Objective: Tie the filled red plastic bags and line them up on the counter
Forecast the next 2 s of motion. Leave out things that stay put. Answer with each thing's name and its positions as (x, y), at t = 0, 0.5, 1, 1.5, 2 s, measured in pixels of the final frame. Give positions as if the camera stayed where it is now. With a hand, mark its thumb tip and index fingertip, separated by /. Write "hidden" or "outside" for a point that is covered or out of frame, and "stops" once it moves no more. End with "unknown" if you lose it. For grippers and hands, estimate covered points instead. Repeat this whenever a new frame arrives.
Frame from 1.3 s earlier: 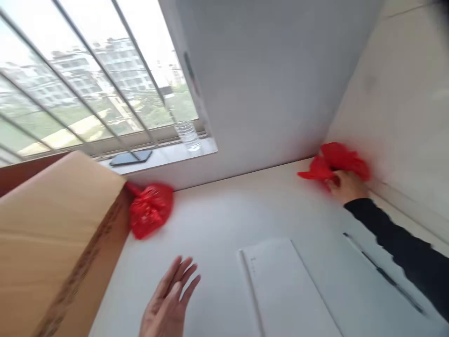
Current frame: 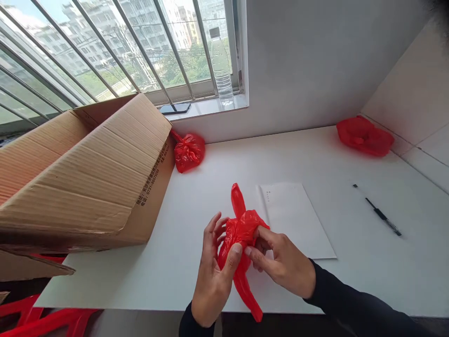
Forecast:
red plastic bag: (240, 240) (240, 233) (253, 240) (254, 246) (257, 245)
left hand: (235, 242)/(221, 217) (224, 233)/(224, 228) (229, 236)/(229, 235) (234, 233)/(234, 230) (232, 228)/(234, 224)
right hand: (247, 248)/(250, 254) (272, 243)/(268, 217) (282, 228)/(276, 230) (280, 235)/(280, 233) (289, 232)/(287, 233)

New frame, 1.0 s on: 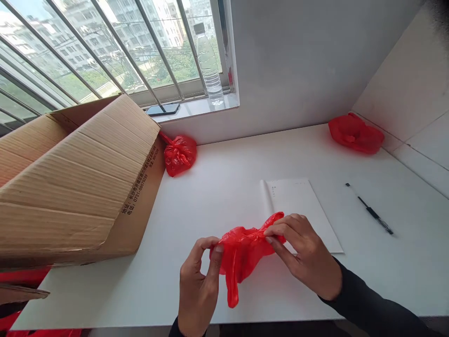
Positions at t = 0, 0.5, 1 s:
left hand: (219, 247)/(220, 245) (224, 244)/(225, 240) (222, 239)/(224, 235)
right hand: (274, 237)/(267, 239) (273, 244)/(272, 241) (281, 241)/(279, 242)

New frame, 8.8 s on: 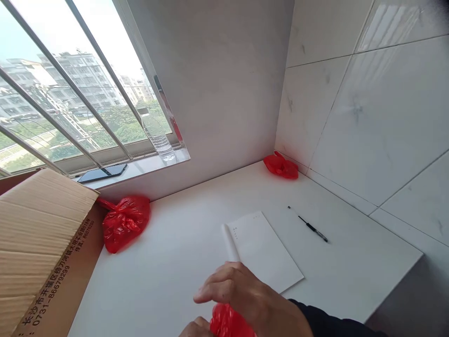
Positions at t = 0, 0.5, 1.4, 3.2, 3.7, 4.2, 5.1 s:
red plastic bag: (230, 323) outside outside (155, 202) (162, 207) stops
red plastic bag: (281, 167) (281, 167) (281, 167) (281, 167) (277, 163) (255, 222) outside
right hand: outside/(196, 305) (220, 315)/(206, 308) (244, 335)/(226, 305) unknown

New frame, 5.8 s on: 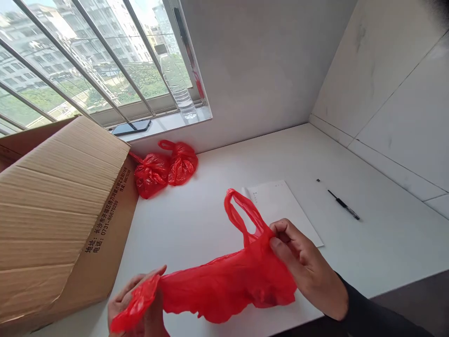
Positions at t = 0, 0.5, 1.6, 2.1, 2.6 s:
red plastic bag: (228, 284) (212, 288) (212, 283) (172, 314) (187, 318)
right hand: (274, 237)/(270, 246) (268, 240)/(264, 244) (285, 264)/(262, 246) unknown

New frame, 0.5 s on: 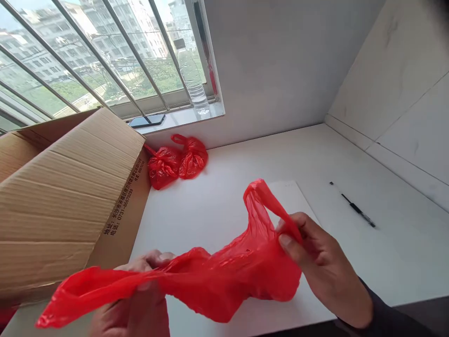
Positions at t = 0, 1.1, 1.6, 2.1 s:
red plastic bag: (224, 274) (226, 269) (185, 295) (199, 299)
right hand: (281, 235)/(276, 239) (298, 259)/(276, 239) unknown

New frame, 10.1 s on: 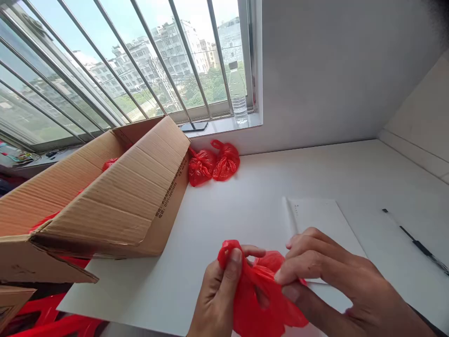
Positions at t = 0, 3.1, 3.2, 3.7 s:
red plastic bag: (261, 295) (265, 289) stops
right hand: (283, 285)/(279, 292) (295, 242)/(291, 246) (288, 245)/(281, 239) (291, 247)/(282, 252)

